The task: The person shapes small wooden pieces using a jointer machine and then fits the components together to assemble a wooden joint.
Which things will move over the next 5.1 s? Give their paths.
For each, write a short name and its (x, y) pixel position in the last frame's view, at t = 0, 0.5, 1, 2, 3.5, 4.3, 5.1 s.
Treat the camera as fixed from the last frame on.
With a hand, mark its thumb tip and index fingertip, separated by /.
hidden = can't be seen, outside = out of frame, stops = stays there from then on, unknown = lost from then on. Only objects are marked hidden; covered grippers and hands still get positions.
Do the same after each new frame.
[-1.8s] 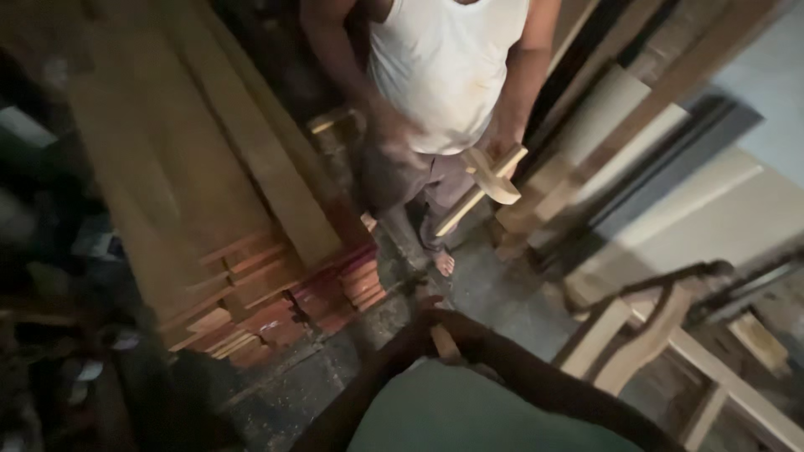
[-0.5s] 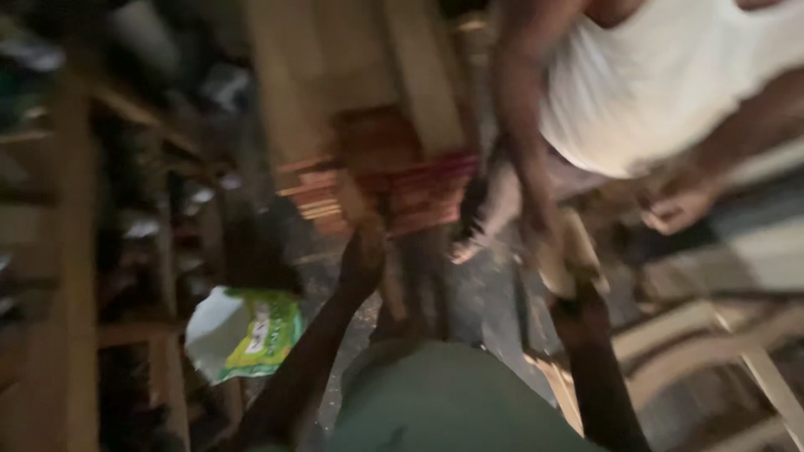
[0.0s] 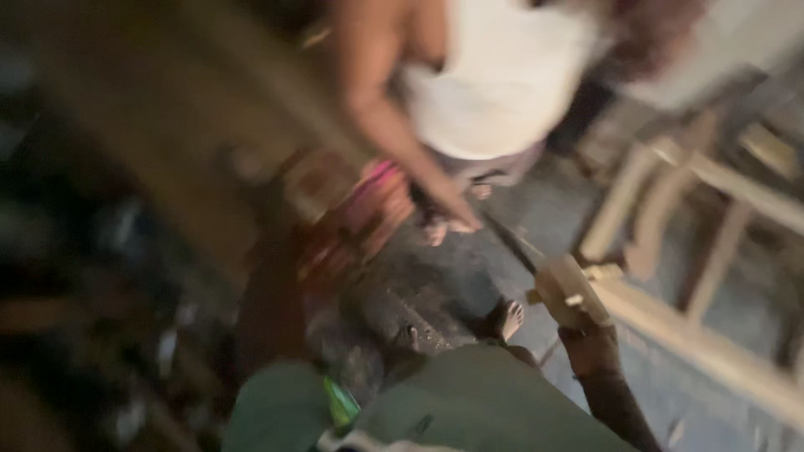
rounded wooden marking gauge head: (572, 291) (682, 392) outside outside outside outside outside
long grooved wooden gauge stem: (518, 249) (715, 388) outside outside outside outside outside
thin wooden wedge: (574, 301) (674, 374) outside outside outside outside outside
left hand: (285, 174)/(260, 147) (479, 172)/(471, 139) outside outside outside outside outside
right hand: (565, 320)/(577, 300) (663, 415)/(695, 420) outside outside outside outside unknown

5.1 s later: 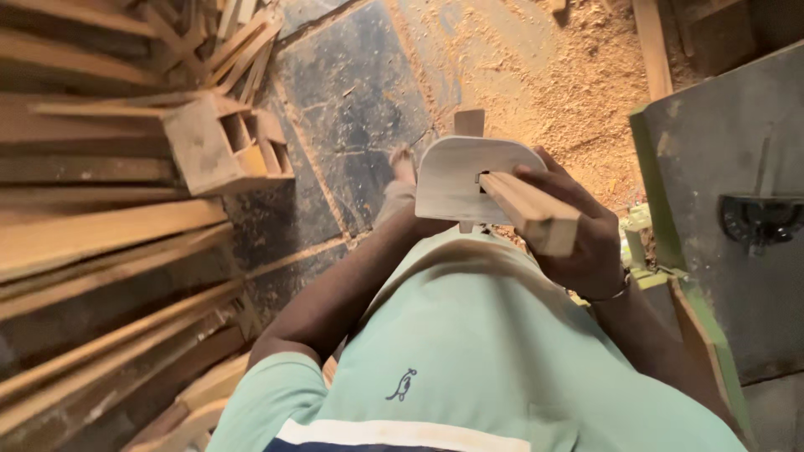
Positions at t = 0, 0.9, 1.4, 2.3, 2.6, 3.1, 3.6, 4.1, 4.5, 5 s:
rounded wooden marking gauge head: (471, 180) outside (748, 11) outside outside outside outside outside outside outside
long grooved wooden gauge stem: (521, 207) (637, 60) (734, 113) outside outside outside outside outside outside outside
thin wooden wedge: (469, 126) outside outside outside outside outside outside outside outside outside
left hand: (495, 189)/(509, 164) (611, 21)/(666, 2) (728, 47)/(758, 57) outside outside outside outside outside outside outside
right hand: (513, 227)/(528, 201) (634, 23)/outside (758, 63)/(803, 35) outside outside outside outside outside outside outside

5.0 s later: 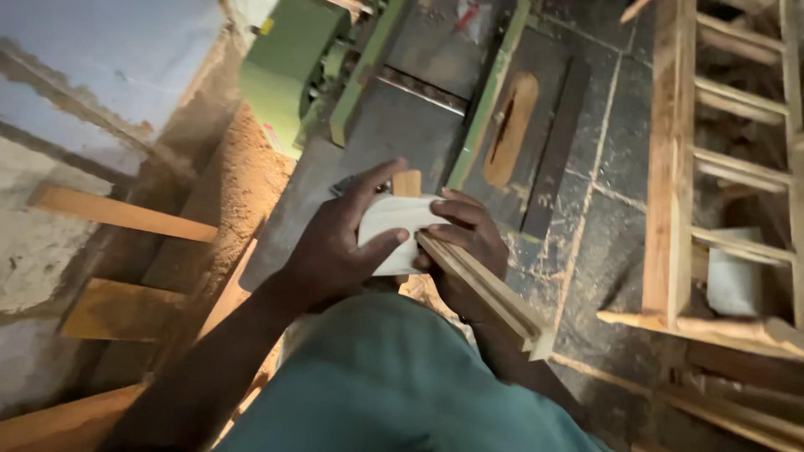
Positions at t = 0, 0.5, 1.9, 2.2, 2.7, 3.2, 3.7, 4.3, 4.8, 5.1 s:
rounded wooden marking gauge head: (402, 234) (405, 227) (422, 213) (408, 242) (387, 219) (387, 224) (390, 227) (383, 228) (356, 218) (342, 236)
long grooved wooden gauge stem: (477, 286) (475, 260) (516, 176) (502, 197) (452, 165) (454, 177) (453, 178) (442, 170) (376, 175) (364, 201)
thin wooden wedge: (407, 185) (410, 180) (416, 169) (393, 194) (347, 179) (346, 183) (353, 186) (347, 192) (321, 212) (310, 221)
left hand: (402, 238)/(398, 163) (397, 229)/(389, 164) (436, 264)/(430, 216) (436, 263)/(435, 216) (437, 209)/(425, 197) (436, 211)/(427, 197) (434, 222)/(428, 203) (422, 219)/(413, 202) (366, 242)/(366, 233) (340, 260)/(339, 250)
right hand: (407, 254)/(432, 227) (415, 248)/(430, 223) (456, 213)/(457, 195) (443, 234)/(439, 210) (552, 224)/(529, 223) (648, 221)/(566, 189) (503, 208)/(494, 185) (444, 239)/(439, 218) (411, 256)/(412, 240) (390, 270)/(393, 254)

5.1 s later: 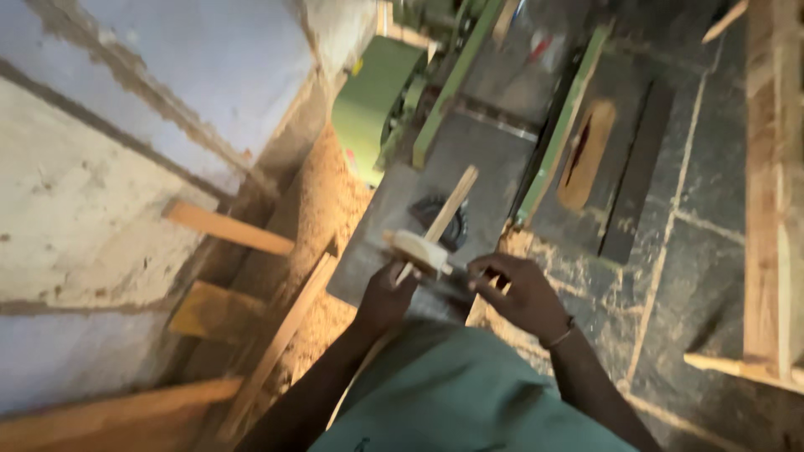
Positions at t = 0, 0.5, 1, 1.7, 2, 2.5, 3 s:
rounded wooden marking gauge head: (421, 251) (446, 287) (461, 294) (501, 281) (582, 243) (587, 222) (573, 196)
long grooved wooden gauge stem: (442, 220) (479, 252) (492, 271) (494, 282) (568, 256) (576, 232) (564, 213)
thin wooden wedge: (392, 236) (460, 292) (483, 290) (515, 288) (546, 265) (594, 228) (563, 189)
left hand: (418, 273)/(417, 264) (451, 314)/(455, 310) (458, 327)/(463, 311) (457, 266)/(464, 265) (486, 273)/(483, 266) (556, 302)/(555, 275) (566, 270)/(550, 256)
right hand: (470, 284)/(472, 269) (463, 297)/(472, 252) (469, 314)/(478, 256) (511, 287)/(517, 276) (629, 247)/(586, 228) (623, 221)/(590, 222) (580, 229)/(568, 221)

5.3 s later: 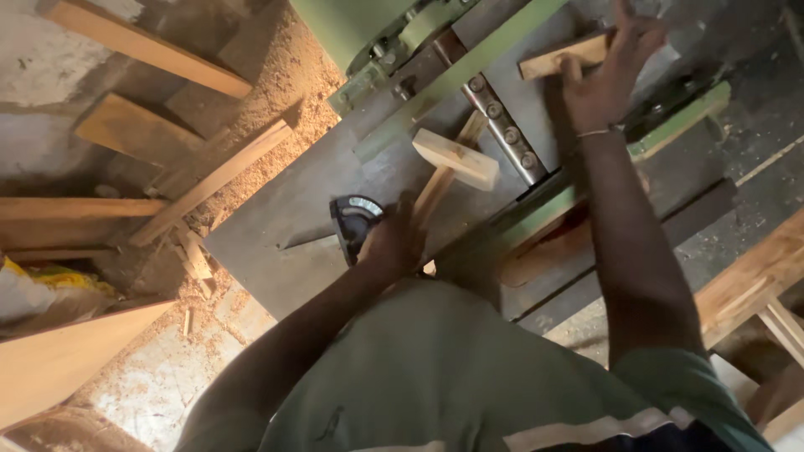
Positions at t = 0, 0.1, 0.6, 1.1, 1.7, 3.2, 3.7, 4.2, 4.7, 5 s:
rounded wooden marking gauge head: (456, 159) (460, 160) (481, 174) (477, 197) (462, 184) (410, 190) (389, 220) (420, 249) (387, 229) (398, 247)
long grooved wooden gauge stem: (446, 173) (450, 173) (461, 198) (459, 211) (449, 199) (401, 220) (375, 259) (423, 255) (388, 255) (402, 262)
thin wooden wedge: hidden hidden hidden hidden (486, 187) (412, 183) (445, 240) (456, 296) (539, 352) (526, 321)
small rectangular wooden block: (565, 56) (570, 76) (579, 215) (754, 366) (539, 282) (469, 252) (458, 236) (463, 263) stops
left hand: (425, 238)/(420, 219) (428, 229)/(419, 205) (470, 228)/(458, 194) (471, 252)/(441, 202) (449, 248)/(426, 208) (409, 262)/(404, 255) (360, 278)/(381, 290) (413, 278)/(414, 271) (375, 281)/(397, 270) (384, 295)/(407, 275)
right hand: (538, 26)/outside (550, 39)/outside (591, 201)/(613, 197) outside/(735, 415) (613, 344)/(606, 310) (442, 168)/(459, 151) (469, 223)/(468, 170) (448, 296)/(459, 282) (588, 354)/(579, 326) (539, 296)/(542, 280)

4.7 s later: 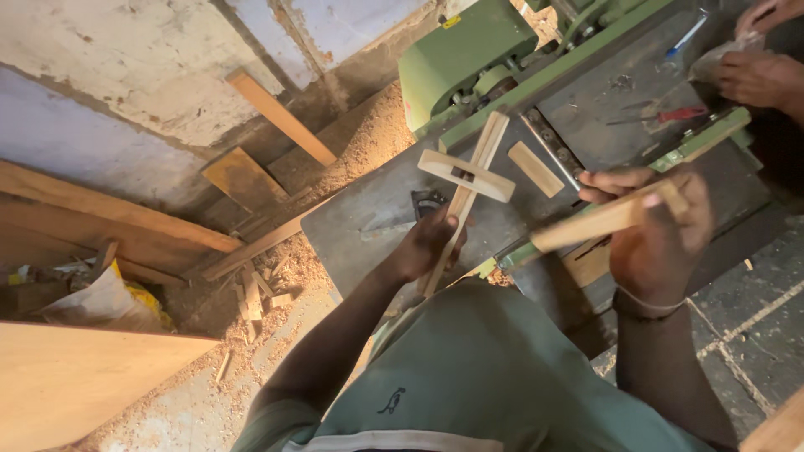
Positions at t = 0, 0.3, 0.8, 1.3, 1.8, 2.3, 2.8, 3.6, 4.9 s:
rounded wooden marking gauge head: (466, 176) (477, 179) (483, 187) (487, 194) (548, 166) (575, 157) (581, 178) (553, 190) (466, 269)
long grooved wooden gauge stem: (464, 201) (479, 193) (496, 184) (500, 197) (521, 207) (530, 214) (533, 230) (557, 196) (415, 107)
thin wooden wedge: (605, 217) (591, 218) (550, 214) (545, 231) (607, 223) (639, 222) (646, 252) (619, 249) (521, 276)
left hand: (453, 215)/(467, 225) (464, 213)/(479, 218) (477, 211)/(495, 214) (483, 220)/(503, 213) (490, 242)/(507, 233) (506, 242)/(520, 236) (510, 249)/(533, 227) (502, 243)/(510, 225) (406, 51)/(409, 47)
right hand: (648, 191)/(638, 191) (601, 183)/(602, 177) (511, 223)/(537, 191) (509, 217)/(537, 198) (569, 198)/(608, 186) (599, 190)/(646, 183) (622, 210)/(660, 211) (596, 215)/(625, 210) (504, 282)/(505, 250)

